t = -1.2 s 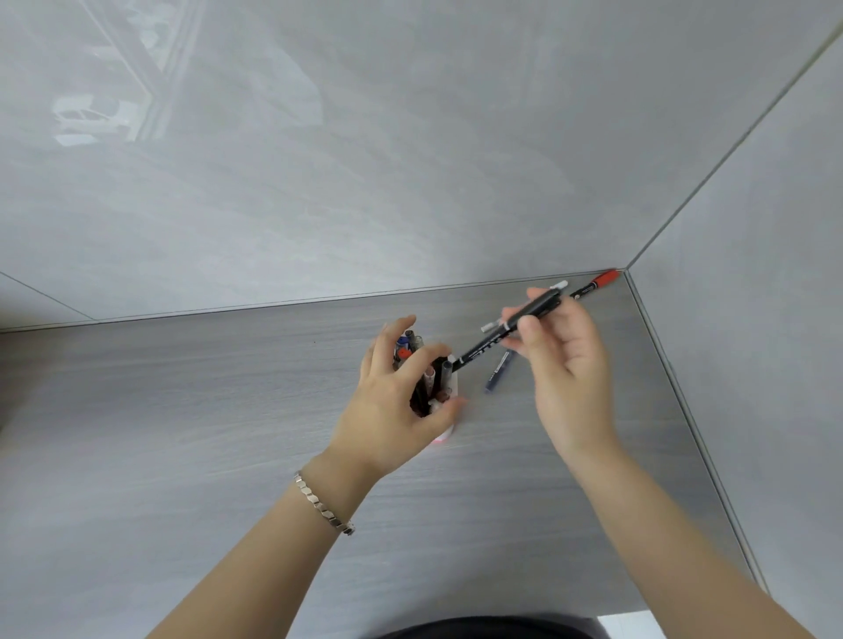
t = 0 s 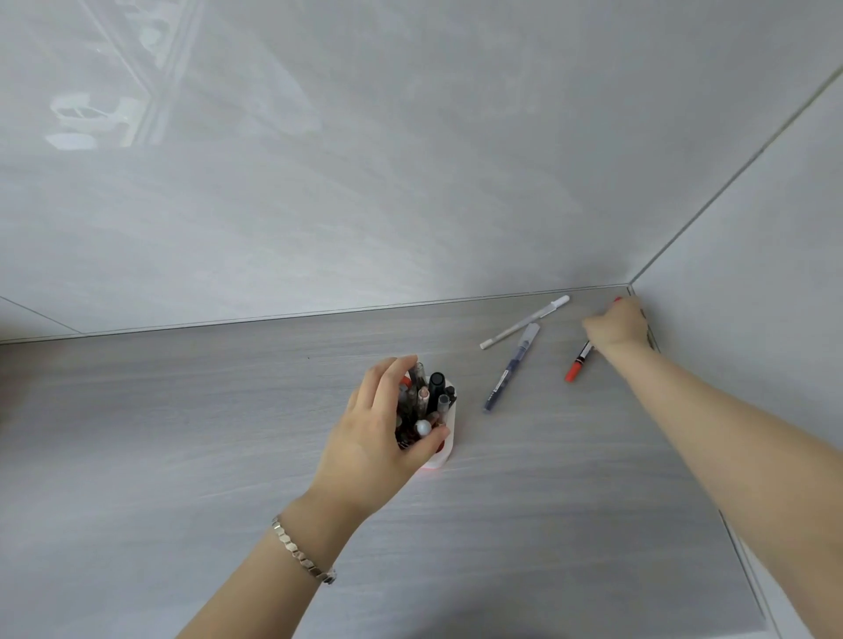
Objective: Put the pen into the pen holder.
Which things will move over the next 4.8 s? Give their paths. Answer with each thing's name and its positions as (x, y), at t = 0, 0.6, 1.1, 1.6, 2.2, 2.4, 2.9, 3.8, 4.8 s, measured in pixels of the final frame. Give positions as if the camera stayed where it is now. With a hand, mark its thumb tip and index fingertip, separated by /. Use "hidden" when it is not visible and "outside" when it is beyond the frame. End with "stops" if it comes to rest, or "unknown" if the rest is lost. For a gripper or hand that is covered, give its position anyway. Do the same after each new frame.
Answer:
red-capped marker: (590, 347) (555, 396) (490, 422) (501, 455) (534, 461) (477, 468) (434, 464) stops
blue pen with translucent cap: (511, 368) (522, 405) (460, 434) (434, 455) hidden hidden hidden hidden hidden
white pen: (524, 323) (524, 323) (524, 323) (524, 323) (524, 323) (524, 323) (524, 323) (543, 371) (475, 493)
white pen holder with pink base: (432, 431) (429, 435) (422, 446) (420, 445) (429, 458) (430, 462) (426, 463) (430, 452) (431, 467)
left hand: (447, 432)/(422, 358) (443, 434)/(423, 363) (438, 469)/(400, 353) (444, 479)/(408, 360) (455, 447)/(426, 367) (455, 445)/(426, 371) (439, 439)/(424, 365) stops
right hand: (595, 323)/(600, 317) (526, 363)/(538, 334) (461, 402)/(472, 351) (446, 436)/(436, 402) (546, 456)/(555, 441) (498, 461)/(500, 456) (456, 459)/(445, 443) (563, 379)/(557, 376) (475, 429)/(481, 395)

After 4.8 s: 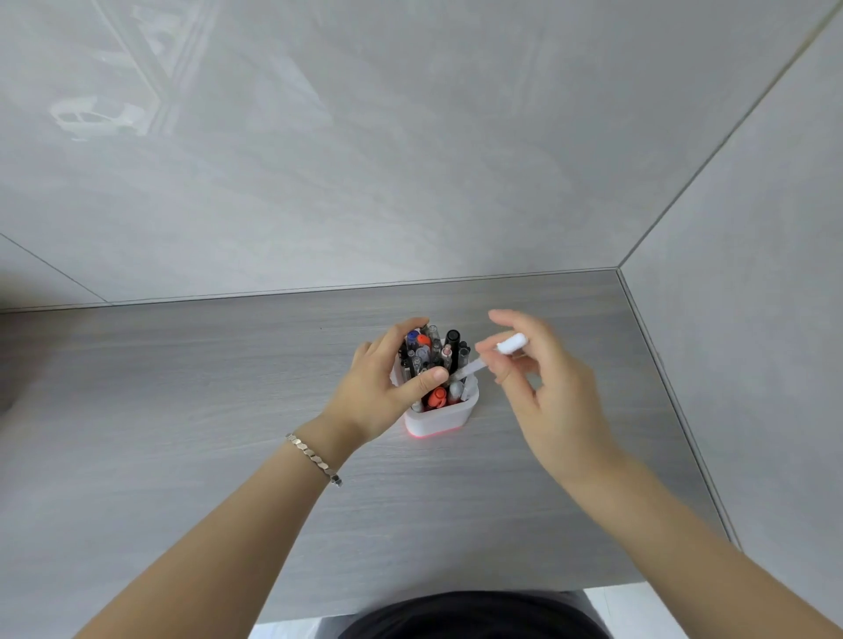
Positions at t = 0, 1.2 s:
red-capped marker: (437, 398) (176, 358)
white pen: (485, 360) (203, 339)
white pen holder with pink base: (439, 401) (193, 371)
left hand: (446, 368)/(431, 317) (212, 378)/(168, 304)
right hand: (481, 350)/(486, 317) (362, 367)/(357, 363)

